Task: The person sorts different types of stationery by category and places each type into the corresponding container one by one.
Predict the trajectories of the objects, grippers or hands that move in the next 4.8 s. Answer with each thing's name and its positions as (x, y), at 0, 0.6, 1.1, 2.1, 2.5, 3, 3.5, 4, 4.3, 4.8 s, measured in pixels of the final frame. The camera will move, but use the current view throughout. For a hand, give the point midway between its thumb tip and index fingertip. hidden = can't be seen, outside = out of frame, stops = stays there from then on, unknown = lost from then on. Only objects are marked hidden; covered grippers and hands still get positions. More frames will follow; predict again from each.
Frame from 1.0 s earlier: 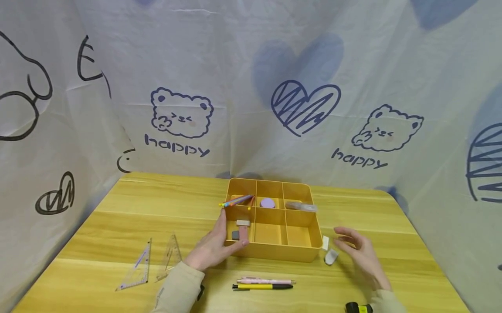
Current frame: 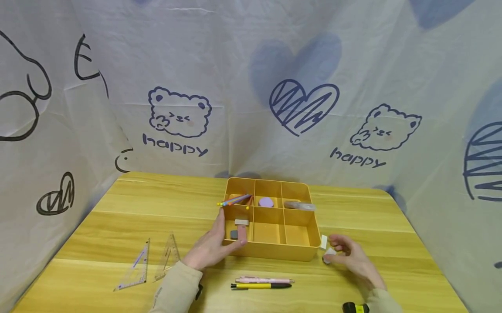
rounded white eraser: (329, 256) (330, 254) (330, 254) (330, 254) (330, 255) (329, 253) (328, 239) (328, 223) (308, 220) (267, 219)
right hand: (321, 240) (318, 243) (317, 244) (319, 248) (319, 248) (319, 244) (322, 228) (322, 218) (302, 218) (263, 222)

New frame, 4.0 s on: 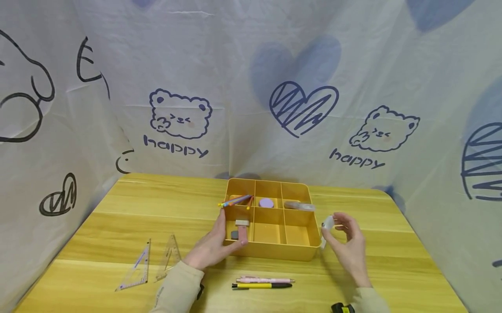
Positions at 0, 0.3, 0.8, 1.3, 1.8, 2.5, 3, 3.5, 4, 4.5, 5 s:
rounded white eraser: (328, 223) (307, 221) (267, 219) (246, 220) (246, 237) stops
right hand: (322, 218) (302, 218) (263, 223) (244, 224) (251, 225) (325, 226) (317, 238) stops

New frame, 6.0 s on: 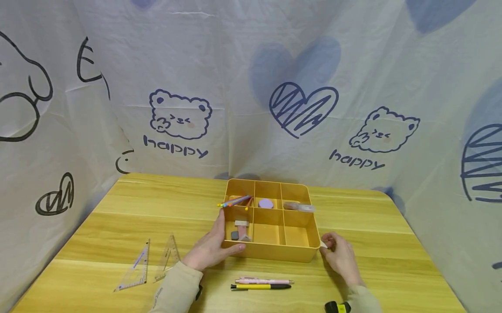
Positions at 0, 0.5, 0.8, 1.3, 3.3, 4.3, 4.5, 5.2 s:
rectangular white eraser: (323, 244) (323, 237) (325, 236) (330, 221) (231, 238) stops
right hand: (316, 239) (319, 234) (322, 234) (325, 220) (293, 213) (309, 220) stops

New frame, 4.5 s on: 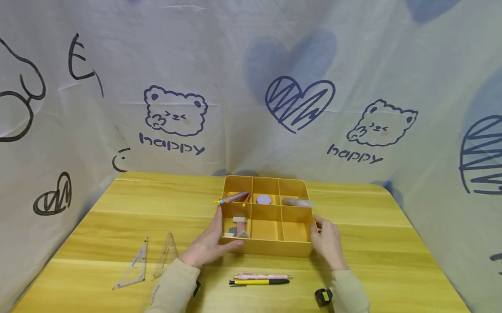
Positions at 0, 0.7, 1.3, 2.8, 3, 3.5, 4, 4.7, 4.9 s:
pink pen: (263, 276) (263, 276) (263, 276) (265, 276) (265, 276) (265, 276) (265, 269) (260, 245) (257, 236)
left hand: (231, 218) (226, 219) (239, 231) (254, 273) (254, 273) (255, 273) (255, 267) (253, 245) (252, 238)

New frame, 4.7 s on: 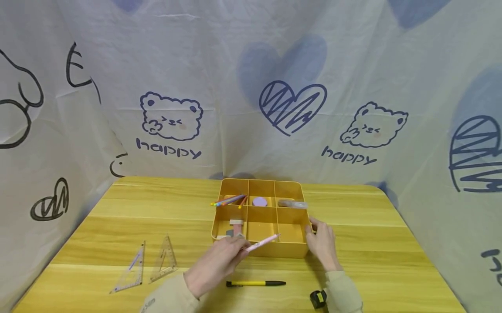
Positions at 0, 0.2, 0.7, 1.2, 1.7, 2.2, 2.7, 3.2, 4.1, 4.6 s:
pink pen: (256, 246) (253, 237) stops
left hand: (249, 246) (247, 240) (249, 233) (253, 232) (254, 232) (256, 250) (252, 266) (247, 275) (241, 279) (242, 277)

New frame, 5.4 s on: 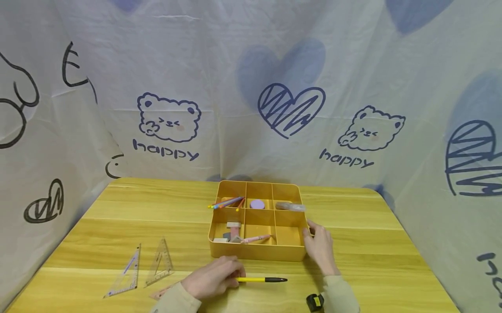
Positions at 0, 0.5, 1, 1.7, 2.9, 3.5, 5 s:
yellow and black pen: (257, 279) (260, 269) (262, 256) (263, 237) (241, 229) (244, 236) (243, 238)
left hand: (241, 274) (244, 266) (249, 259) (246, 243) (234, 231) (237, 236) (227, 228)

